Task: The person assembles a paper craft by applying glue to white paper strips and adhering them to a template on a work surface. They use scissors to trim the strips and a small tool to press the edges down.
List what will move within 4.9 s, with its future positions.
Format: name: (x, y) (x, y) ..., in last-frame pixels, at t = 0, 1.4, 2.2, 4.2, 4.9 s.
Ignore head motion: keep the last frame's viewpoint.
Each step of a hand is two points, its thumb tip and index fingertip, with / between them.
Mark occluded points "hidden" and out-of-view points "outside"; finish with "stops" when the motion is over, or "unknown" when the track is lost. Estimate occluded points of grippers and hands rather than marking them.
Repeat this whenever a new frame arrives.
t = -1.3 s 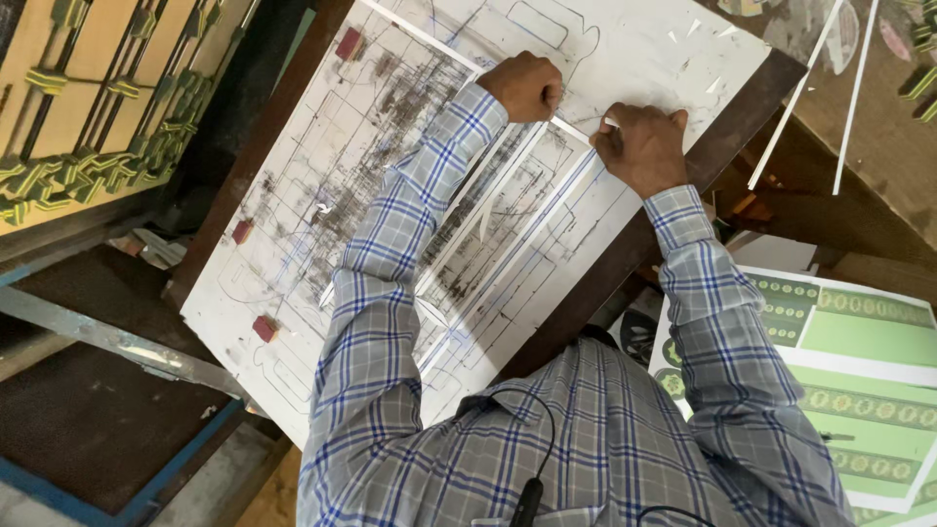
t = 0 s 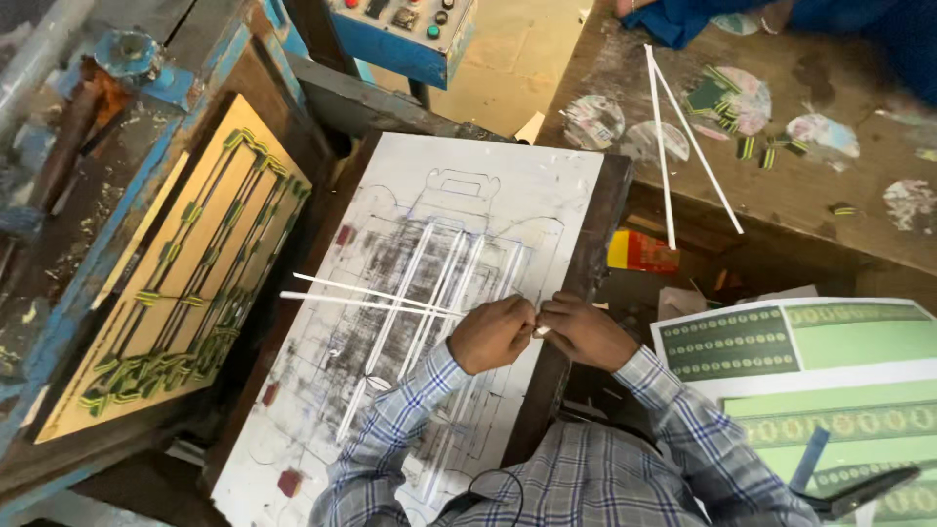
black-handled scissors: (857, 495) (857, 495) (836, 498) (682, 383) (618, 356)
short white paper strips: (542, 331) (717, 398) hidden hidden (506, 321)
left hand: (525, 327)/(524, 316) (703, 397)/(717, 388) (251, 302)/(241, 287) outside/(373, 519) (501, 314)/(502, 315)
right hand: (539, 338)/(533, 326) (755, 406)/(725, 373) (774, 485)/(796, 473) (670, 390)/(665, 406) (611, 390)/(620, 401)

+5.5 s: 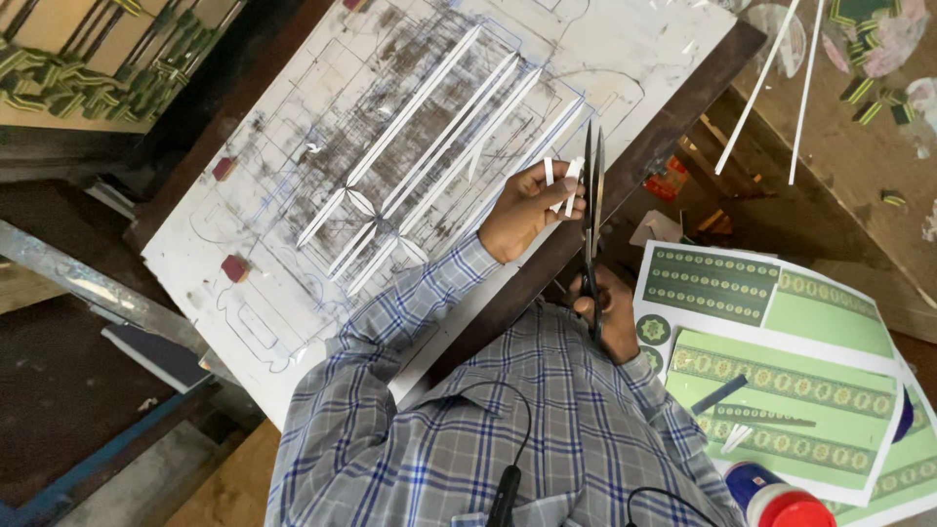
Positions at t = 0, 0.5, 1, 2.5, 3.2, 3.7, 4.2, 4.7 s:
short white paper strips: (565, 183) (568, 188) (571, 188) (525, 181) (533, 170) (571, 189) (577, 191) (581, 146)
left hand: (567, 186)/(576, 178) (575, 187)/(582, 184) (588, 190)/(588, 188) (542, 193)/(538, 184) (539, 173)/(544, 172) (586, 192)/(584, 189) (594, 195)/(595, 189) (591, 142)/(586, 143)

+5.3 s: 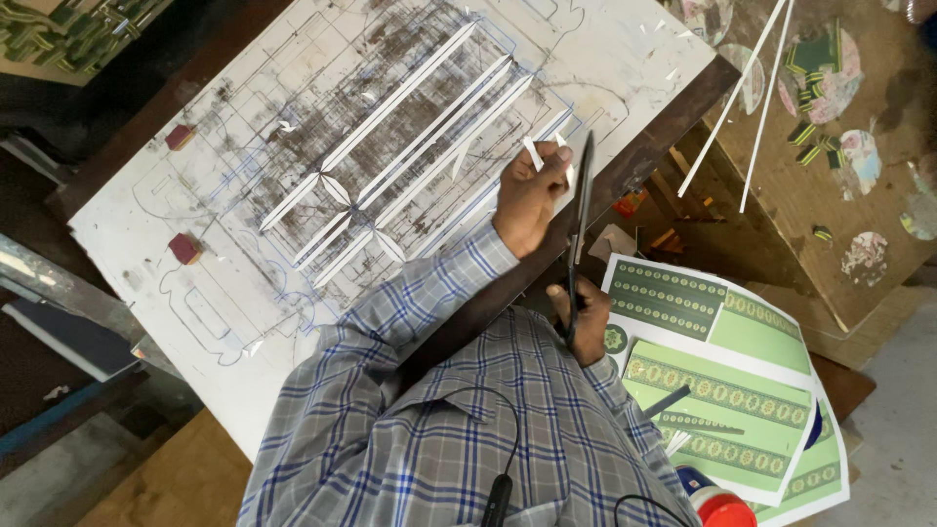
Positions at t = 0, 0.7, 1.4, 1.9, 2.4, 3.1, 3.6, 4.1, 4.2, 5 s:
black-handled scissors: (575, 249) (574, 253) (573, 257) (581, 258) (587, 256) (588, 259) (587, 258) (584, 263) (585, 261) (603, 270)
short white paper strips: (553, 155) (503, 157) (561, 207) (559, 204) (569, 182) (591, 165) (579, 163) (498, 173) (505, 163) (604, 225)
left hand: (565, 157)/(560, 157) (509, 162)/(517, 162) (576, 207)/(571, 203) (572, 205)/(570, 200) (568, 168)/(564, 167) (597, 155)/(591, 152) (582, 156)/(576, 152) (509, 177)/(512, 163) (509, 169)/(522, 155) (608, 222)/(609, 205)
right hand: (551, 288)/(561, 302) (555, 289)/(556, 301) (556, 309)/(558, 298) (554, 302)/(561, 306) (562, 311)/(554, 302) (563, 315)/(559, 300) (556, 291)/(566, 308) (550, 288)/(558, 295) (549, 290)/(558, 296) (567, 324)/(567, 302)

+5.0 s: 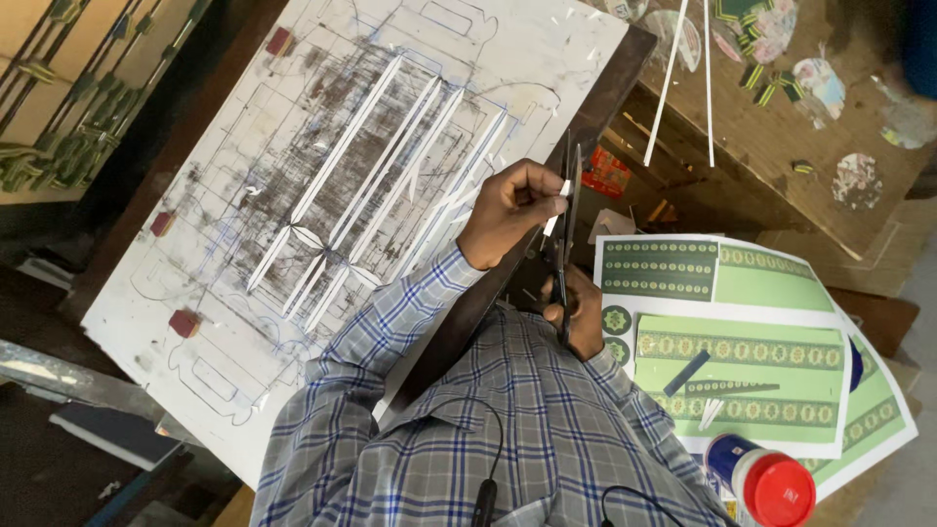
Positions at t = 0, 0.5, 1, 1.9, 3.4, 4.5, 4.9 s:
black-handled scissors: (562, 252) (564, 247) (566, 247) (603, 266) (718, 403) stops
red glue jar lid: (780, 490) (780, 490) (780, 490) (780, 490) (780, 490) (780, 490) (780, 519)
short white paper strips: (556, 209) (548, 196) (563, 161) (521, 149) (604, 322) hidden hidden
left hand: (560, 205)/(557, 190) (551, 189)/(547, 174) (555, 150)/(549, 140) (525, 163)/(519, 153) (601, 311)/(596, 306) (741, 502)/(809, 465) outside
right hand: (547, 312)/(550, 292) (542, 296)/(555, 294) (549, 304)/(551, 288) (583, 283)/(583, 291) (607, 340)/(613, 330) (652, 426)/(659, 424) (664, 426)/(675, 423)

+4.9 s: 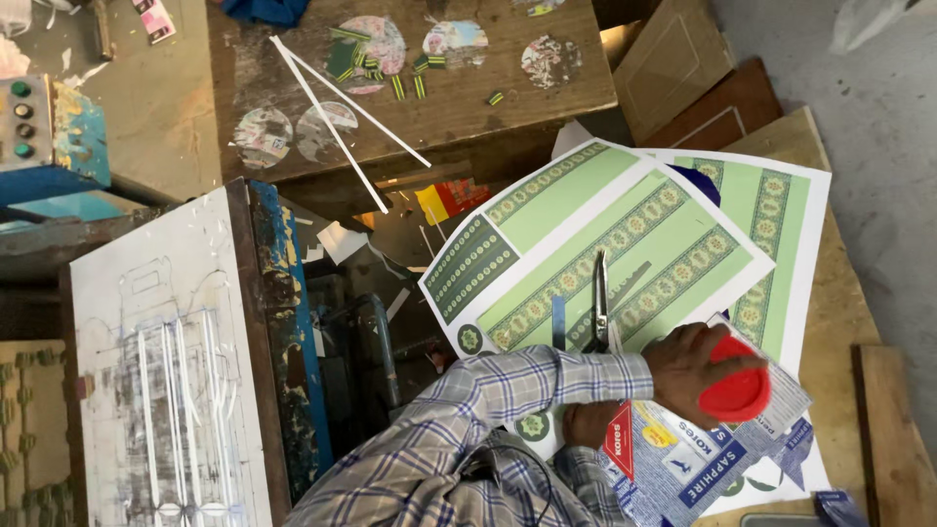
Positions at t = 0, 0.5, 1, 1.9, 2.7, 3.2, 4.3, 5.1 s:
red glue jar lid: (733, 381) (568, 277) (557, 268) stops
short white paper strips: hidden hidden hidden hidden (218, 406) (213, 429) (246, 402) (193, 393)
left hand: (714, 426)/(767, 360) (552, 278)/(538, 238) (562, 315)/(558, 265) (383, 331)/(392, 303) (207, 429)/(156, 404) (207, 442)/(156, 429) (233, 427)/(206, 427) (188, 411)/(160, 416)
right hand: (585, 381)/(590, 370) (578, 390)/(582, 382) (577, 393)/(580, 386) (578, 378)/(580, 372) (251, 379)/(241, 366) (241, 380)/(238, 390) (249, 403)/(257, 385) (220, 370)/(206, 376)

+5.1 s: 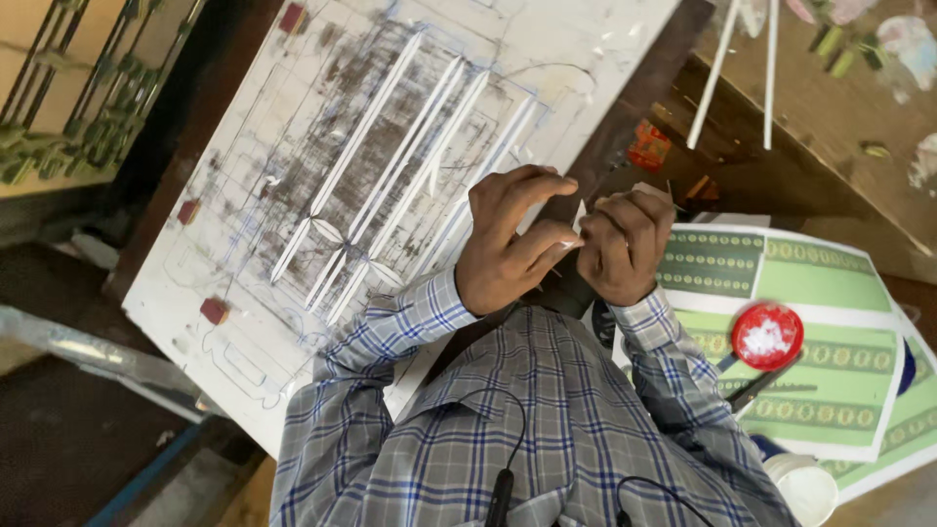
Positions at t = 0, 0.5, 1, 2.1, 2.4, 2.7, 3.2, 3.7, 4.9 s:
short white paper strips: (577, 227) (470, 150) (448, 40) (457, 42) (459, 41) (459, 42) (460, 41) (451, 33) hidden
short tapered white paper strip: (433, 177) (433, 177) (433, 177) (433, 177) (433, 177) (433, 177) (433, 177) (433, 177) (452, 8)
left hand: (570, 243)/(571, 237) (462, 139)/(446, 103) (428, 31)/outside (441, 31)/outside (449, 34)/outside (447, 35)/outside (448, 33)/outside outside (466, 11)/outside
right hand: (591, 217)/(590, 219) (492, 151)/(486, 130) (462, 24)/(457, 6) (470, 52)/(484, 33) (472, 51)/(486, 32) (472, 52)/(484, 30) (475, 52)/(487, 32) (494, 154)/(449, 149) (469, 4)/outside

